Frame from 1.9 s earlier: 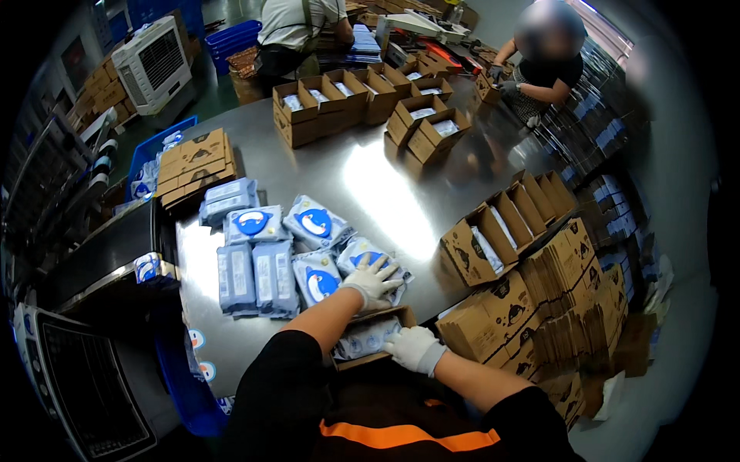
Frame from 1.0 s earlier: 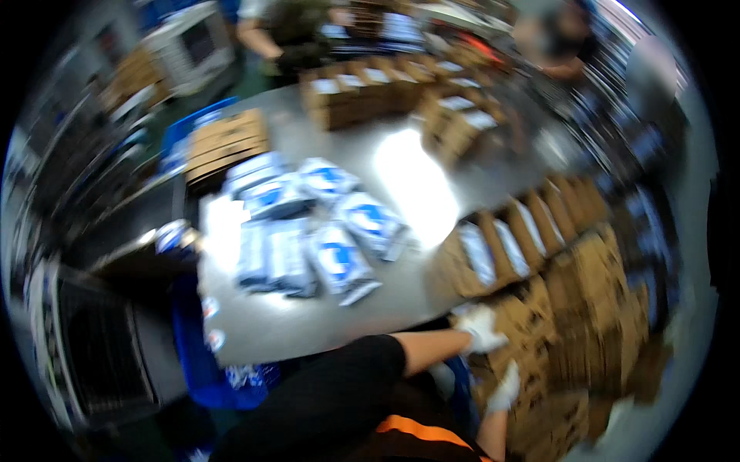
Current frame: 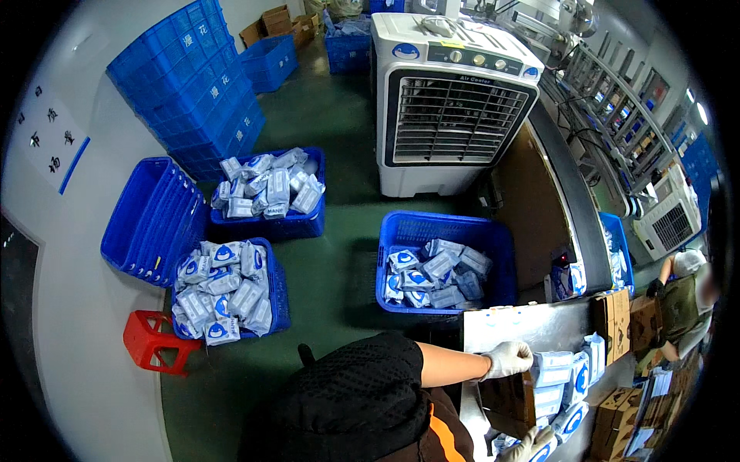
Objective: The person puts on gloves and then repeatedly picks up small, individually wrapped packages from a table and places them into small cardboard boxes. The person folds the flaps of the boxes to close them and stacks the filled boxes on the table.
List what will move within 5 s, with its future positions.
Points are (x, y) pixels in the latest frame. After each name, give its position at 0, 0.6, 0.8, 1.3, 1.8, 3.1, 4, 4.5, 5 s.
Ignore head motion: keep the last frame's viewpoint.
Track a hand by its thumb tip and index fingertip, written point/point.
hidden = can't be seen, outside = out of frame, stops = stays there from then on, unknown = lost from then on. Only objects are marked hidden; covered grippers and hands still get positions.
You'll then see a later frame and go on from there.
small brown cardboard box: (509, 402) (492, 385) (488, 386) (488, 395) (476, 445) outside stops
small brown cardboard box: hidden hidden hidden outside outside outside (498, 442) (517, 416) (524, 414)
blue wet wipes pack: (539, 446) (539, 446) (539, 446) (537, 436) outside outside stops
left hand: (529, 364)/(526, 366) (524, 374)/(522, 357) (511, 346)/(507, 339) (518, 366)/(521, 363) (511, 419)/(514, 414) outside (509, 407)/(506, 406) (525, 381)/(523, 373) (525, 380)/(530, 365)
right hand: (520, 424)/(524, 422) (505, 411)/(501, 408) (502, 400)/(499, 395) (529, 413)/(546, 417) outside outside (502, 459)/outside (505, 441)/(527, 451) (509, 442)/(527, 458)

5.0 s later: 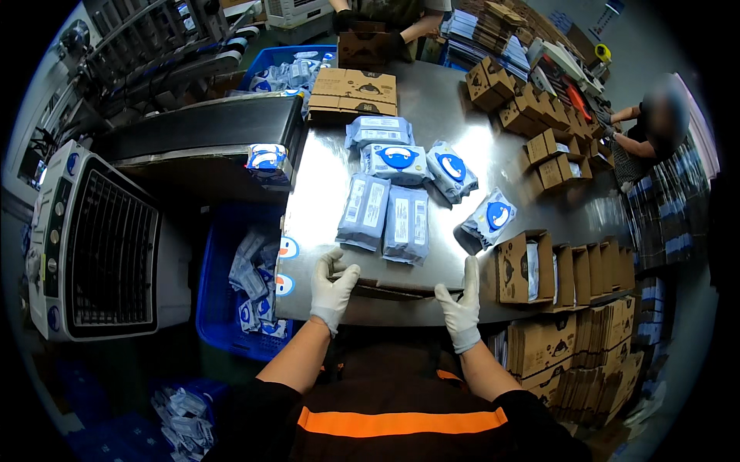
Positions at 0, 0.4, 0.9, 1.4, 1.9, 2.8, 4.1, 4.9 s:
small brown cardboard box: (395, 291) (404, 299) (354, 303) (345, 287) (360, 295) (423, 302) (435, 317) (424, 314)
blue wet wipes pack: (406, 224) (406, 224) (406, 224) (406, 224) (415, 246) (431, 314) (436, 312) (431, 317)
left hand: (357, 270)/(342, 256) (388, 307)/(378, 301) (322, 279)/(310, 267) (305, 259)/(315, 254) (325, 259)/(326, 254) (394, 258)/(398, 253) (418, 320)/(443, 282) (412, 337)/(436, 291)
right hand: (439, 286)/(472, 257) (422, 294)/(439, 266) (387, 282)/(380, 286) (346, 322)/(356, 315) (412, 262)/(435, 230) (410, 310)/(408, 281) (444, 308)/(436, 287) (439, 316)/(442, 296)

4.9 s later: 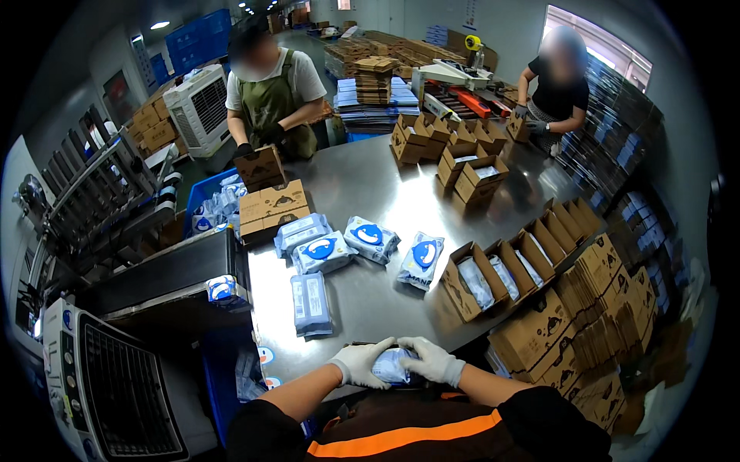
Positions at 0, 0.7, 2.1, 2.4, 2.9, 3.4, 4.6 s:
small brown cardboard box: (387, 365) (360, 366) (497, 256) (515, 246) (526, 247) stops
small brown cardboard box: (530, 331) (530, 331) (530, 331) (530, 331) (540, 338) (447, 317) (385, 349)
blue wet wipes pack: (392, 365) (379, 368) (504, 253) (523, 244) (534, 242) stops
left hand: (387, 387)/(393, 343) (370, 384)/(382, 352) (501, 257)/(507, 271) (522, 243)/(526, 259) (523, 335)/(508, 320) (413, 291)/(387, 285) (353, 325)/(339, 321)
right hand: (401, 361)/(400, 344) (396, 388)/(395, 367) (533, 374)/(545, 367) (532, 380)/(546, 375) (531, 376)/(545, 380) (493, 331)/(486, 311) (407, 329)/(402, 335)

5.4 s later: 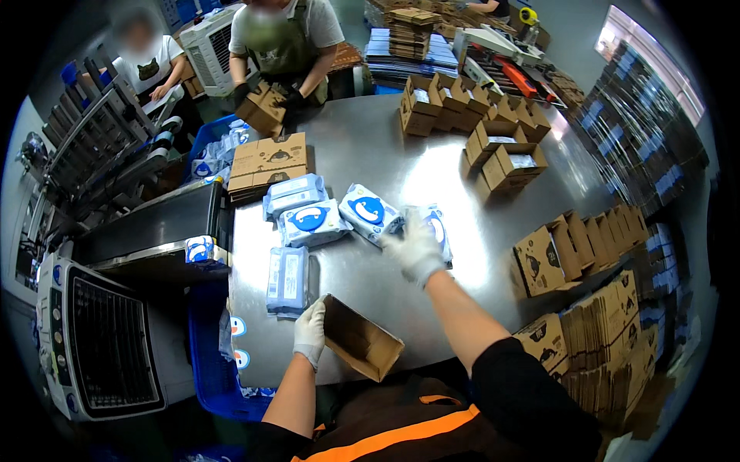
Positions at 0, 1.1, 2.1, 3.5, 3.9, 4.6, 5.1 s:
small brown cardboard box: (361, 337) (402, 325) (522, 261) stops
small brown cardboard box: (543, 343) (543, 343) (535, 359) (399, 330) (396, 330) (306, 349) (281, 367)
blue wet wipes pack: (430, 236) (395, 332) (530, 262) stops
left hand: (319, 304)/(323, 299) (364, 305)/(369, 297) (496, 371)/(492, 347) (349, 310)/(347, 306) (390, 315)/(365, 297) (269, 351)/(288, 341) (245, 349)/(243, 338)
right hand: (379, 257)/(396, 240) (413, 339)/(415, 328) (518, 388)/(527, 395) (438, 305)/(465, 279) (422, 341)/(423, 327) (309, 383)/(317, 374) (269, 277)/(286, 240)

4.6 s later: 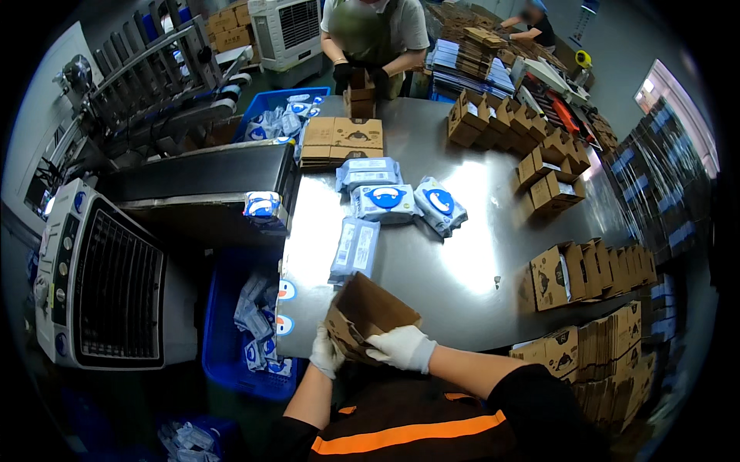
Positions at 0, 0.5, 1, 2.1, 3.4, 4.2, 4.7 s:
small brown cardboard box: (370, 319) (335, 335) (377, 325) (550, 278) (540, 283) stops
small brown cardboard box: (546, 352) (546, 352) (546, 352) (546, 352) (453, 315) (451, 301) (440, 306)
blue wet wipes pack: (354, 251) (359, 256) (461, 296) (556, 274) (555, 282) stops
left hand: (319, 318)/(339, 312) (298, 311)/(296, 301) (346, 296)/(346, 287) (482, 350)/(482, 346) (437, 286)/(434, 271) (417, 282)/(407, 277) (425, 306)/(419, 304)
right hand: (373, 352)/(379, 345) (342, 243)/(368, 211) (456, 304)/(462, 268) (544, 305)/(557, 293) (488, 343)/(490, 331) (487, 290)/(510, 270) (462, 308)/(487, 272)

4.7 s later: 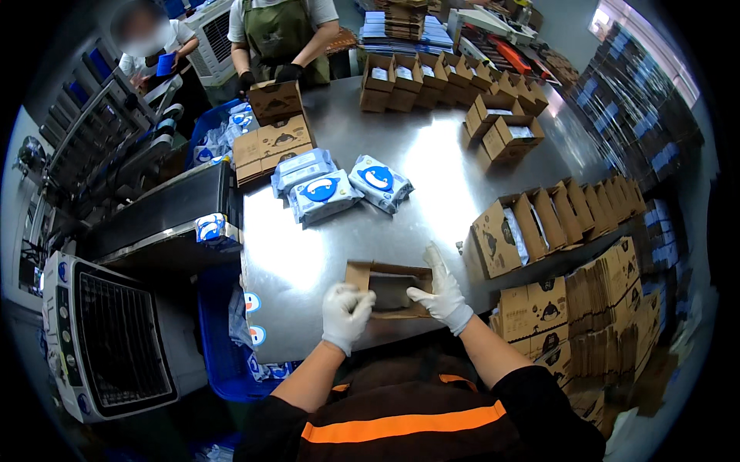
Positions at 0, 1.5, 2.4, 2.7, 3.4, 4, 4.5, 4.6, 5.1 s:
small brown cardboard box: (388, 289) (317, 294) (376, 300) (388, 298) (450, 231) (472, 230) stops
small brown cardboard box: (533, 314) (533, 314) (533, 314) (533, 314) (533, 314) (548, 328) (347, 321) (326, 315) (302, 291)
blue wet wipes pack: (380, 182) (380, 182) (388, 274) (384, 304) (452, 233) (482, 229) (482, 229) (482, 229) hidden
left hand: (369, 294)/(363, 293) (265, 277)/(283, 268) (338, 270)/(344, 264) (353, 265)/(360, 262) (456, 241)/(454, 234) (514, 318)/(510, 299) (307, 310)/(311, 307) (291, 314)/(290, 313) (272, 291)/(272, 284)
right hand: (410, 287)/(429, 243) (323, 328)/(332, 322) (409, 295)/(391, 242) (395, 311)/(392, 287) (489, 340)/(492, 326) (519, 361)/(517, 352) (404, 320)/(393, 311) (378, 307)/(367, 296) (336, 254)/(349, 221)

